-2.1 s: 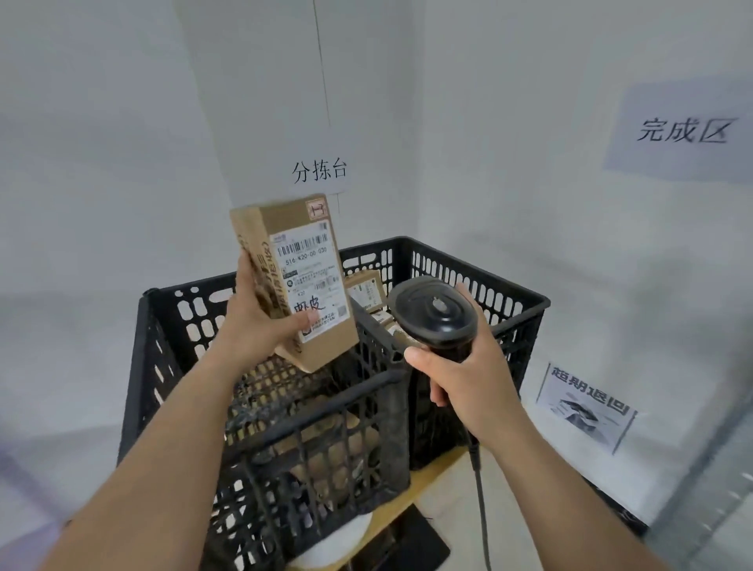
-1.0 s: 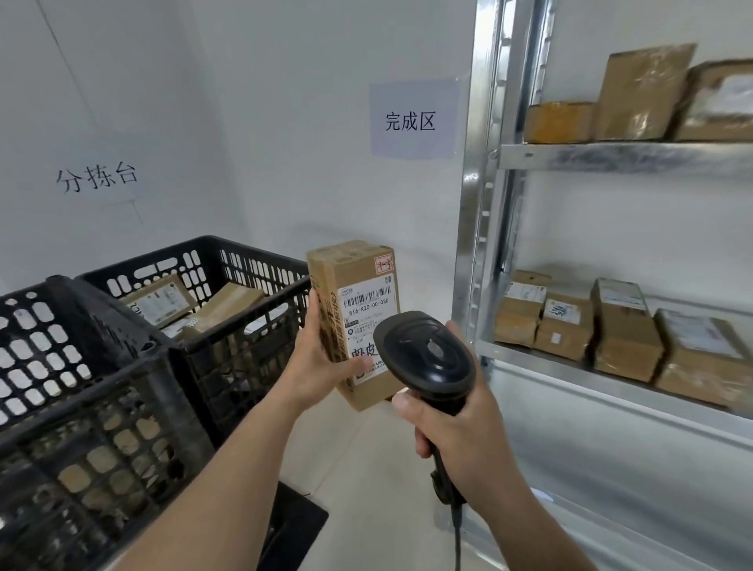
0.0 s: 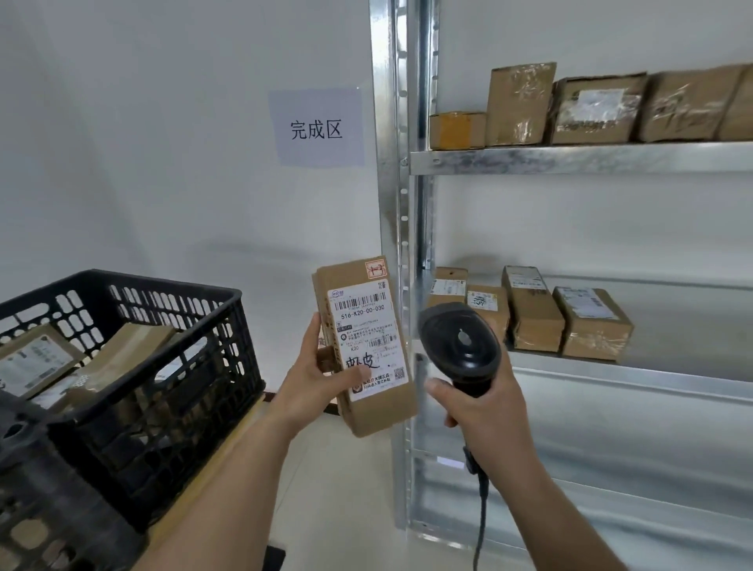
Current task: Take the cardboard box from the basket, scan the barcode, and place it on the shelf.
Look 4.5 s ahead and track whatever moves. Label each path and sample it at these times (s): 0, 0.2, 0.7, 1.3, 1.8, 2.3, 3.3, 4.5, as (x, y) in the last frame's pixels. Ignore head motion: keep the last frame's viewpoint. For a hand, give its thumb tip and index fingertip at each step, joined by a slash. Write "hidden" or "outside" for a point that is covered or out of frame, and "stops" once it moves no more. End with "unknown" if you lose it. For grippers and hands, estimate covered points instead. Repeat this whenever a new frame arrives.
black handheld barcode scanner: (464, 357) (496, 363) (646, 384) outside outside outside (705, 311) (717, 301)
tall cardboard box with red sticker: (365, 345) (411, 346) (550, 349) (697, 325) (690, 313) (711, 313) (668, 312) (695, 302)
left hand: (369, 372)/(326, 305) (406, 362)/(376, 327) (547, 356)/(529, 338) (712, 393)/(683, 323) (695, 364)/(674, 310) (714, 354)/(721, 309) (649, 346)/(626, 311) (657, 336)/(626, 307)
right hand: (420, 383)/(460, 324) (455, 382)/(491, 336) (595, 403)/(606, 401) (741, 367)/(748, 367) (733, 343)/(744, 350) (747, 334)/outside (687, 327)/(691, 326) (701, 319)/(713, 309)

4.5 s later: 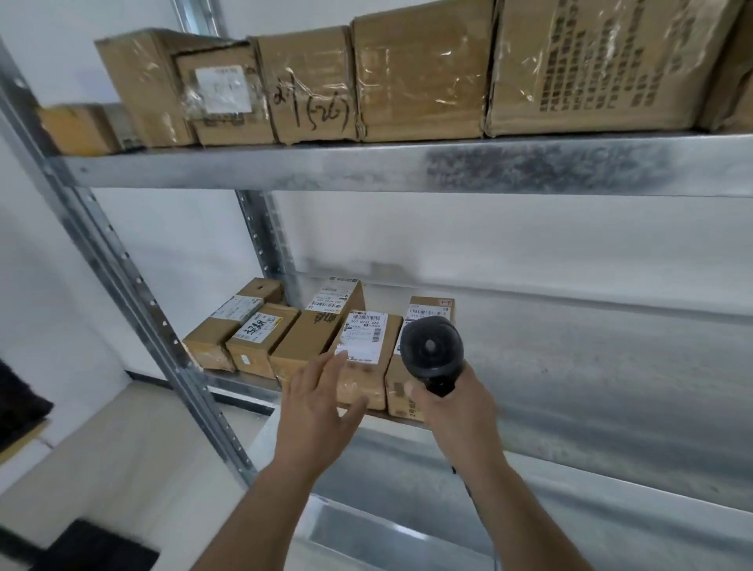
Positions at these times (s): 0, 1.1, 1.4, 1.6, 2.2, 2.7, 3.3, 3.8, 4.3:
black handheld barcode scanner: (433, 358) outside outside outside outside outside outside outside outside
left hand: (364, 399)/(345, 357) outside outside outside outside outside outside outside outside
right hand: (407, 383)/(423, 369) outside outside outside outside outside outside outside outside

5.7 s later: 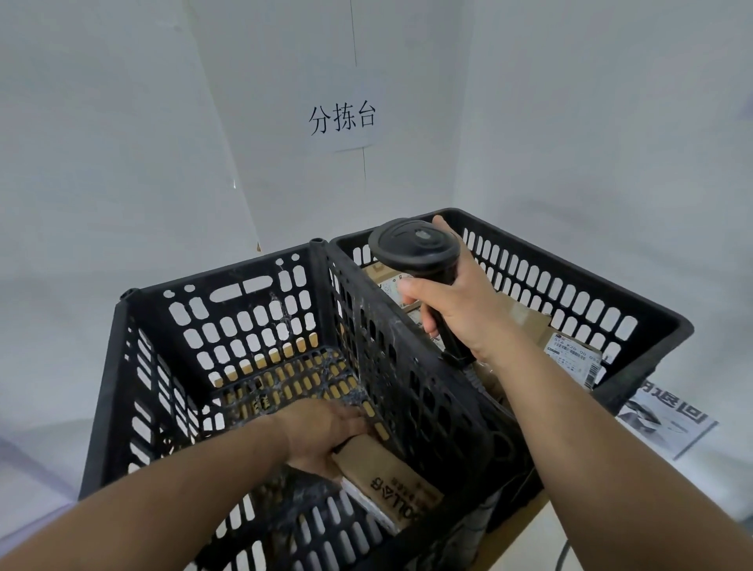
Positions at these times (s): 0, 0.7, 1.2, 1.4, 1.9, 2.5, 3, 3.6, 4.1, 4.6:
black handheld barcode scanner: (421, 257) (514, 312) outside outside hidden hidden hidden hidden hidden hidden
flat cardboard box with black printed lettering: (382, 480) (307, 328) (723, 481) outside outside outside hidden hidden hidden hidden
left hand: (344, 467)/(372, 422) (274, 345)/(256, 353) (583, 496)/(517, 423) outside/(675, 523) outside outside outside unknown
right hand: (401, 285)/(433, 215) (483, 359)/(523, 246) outside outside unknown

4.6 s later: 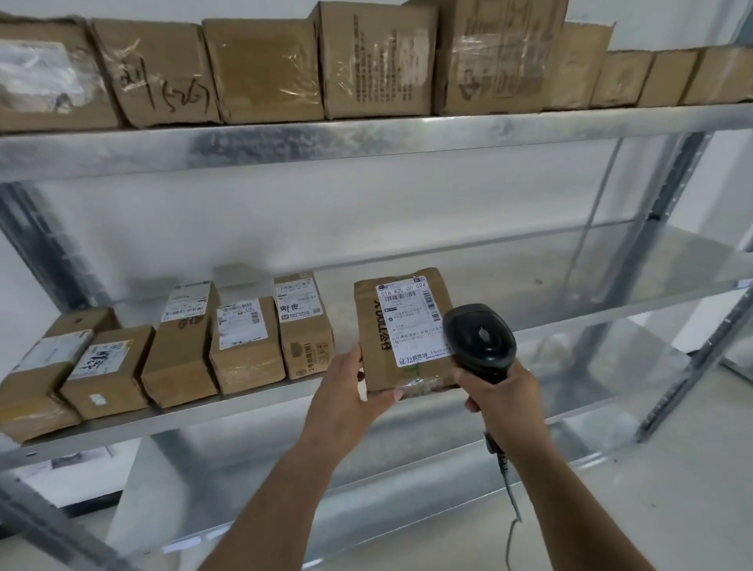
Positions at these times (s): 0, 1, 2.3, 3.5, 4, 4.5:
black handheld barcode scanner: (482, 348) (407, 316) (209, 453) hidden hidden hidden
flat cardboard box with black printed lettering: (407, 332) (358, 332) (366, 318) stops
left hand: (402, 390)/(382, 337) (343, 359)/(343, 367) (121, 526)/(100, 543) unknown
right hand: (455, 371)/(465, 366) (401, 338)/(403, 336) (179, 528)/(202, 371) unknown

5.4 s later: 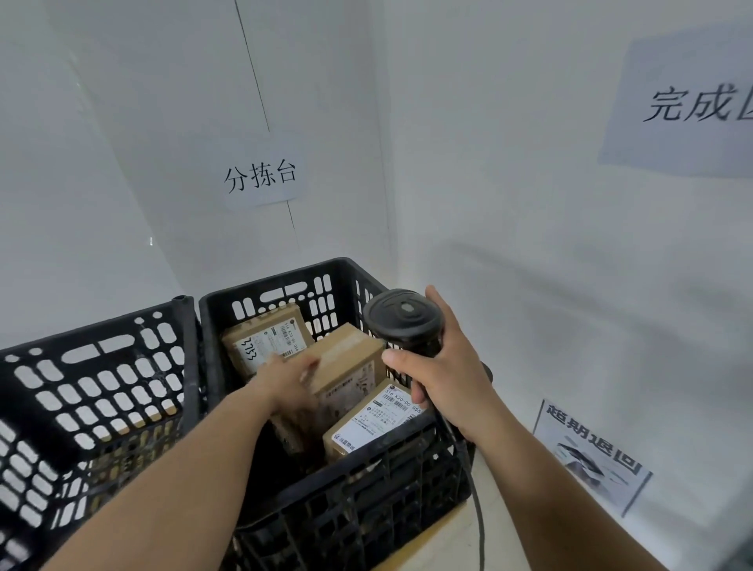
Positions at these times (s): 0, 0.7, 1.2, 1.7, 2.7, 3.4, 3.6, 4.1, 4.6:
black handheld barcode scanner: (407, 327) (491, 409) outside hidden hidden hidden hidden hidden hidden
cardboard box with handwritten 162001: (338, 374) (380, 346) (502, 475) outside outside outside hidden outside outside
left hand: (317, 402)/(319, 353) (328, 386)/(334, 313) (408, 512)/(434, 395) outside unknown
right hand: (387, 356)/(426, 281) (455, 456)/(510, 332) outside unknown

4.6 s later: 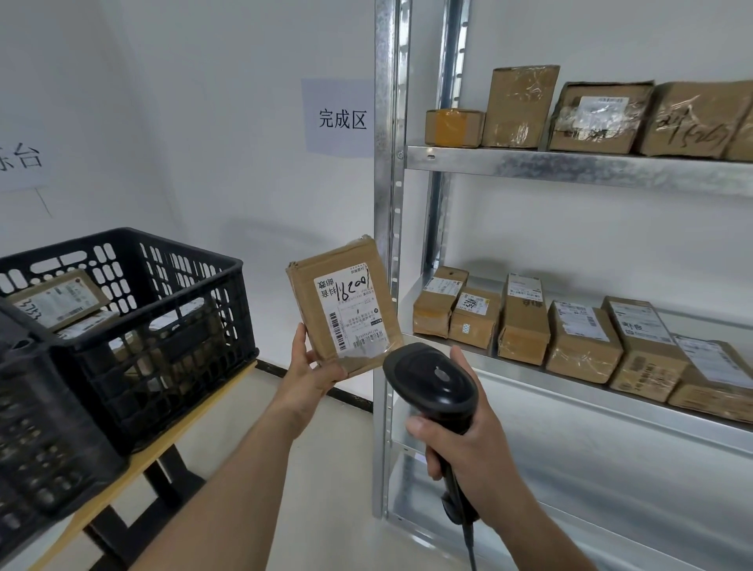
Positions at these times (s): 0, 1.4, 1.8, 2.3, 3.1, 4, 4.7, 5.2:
black handheld barcode scanner: (435, 394) (441, 410) (468, 416) (670, 443) outside outside outside outside
cardboard box with handwritten 162001: (346, 308) (351, 315) (377, 324) (572, 396) outside outside outside outside
left hand: (352, 375)/(313, 318) (355, 376)/(329, 318) (375, 384)/(351, 329) (541, 463)/(517, 397) outside outside outside outside
right hand: (409, 424)/(452, 345) (414, 445)/(452, 361) (430, 458)/(488, 368) (617, 464)/(705, 404) outside outside outside outside

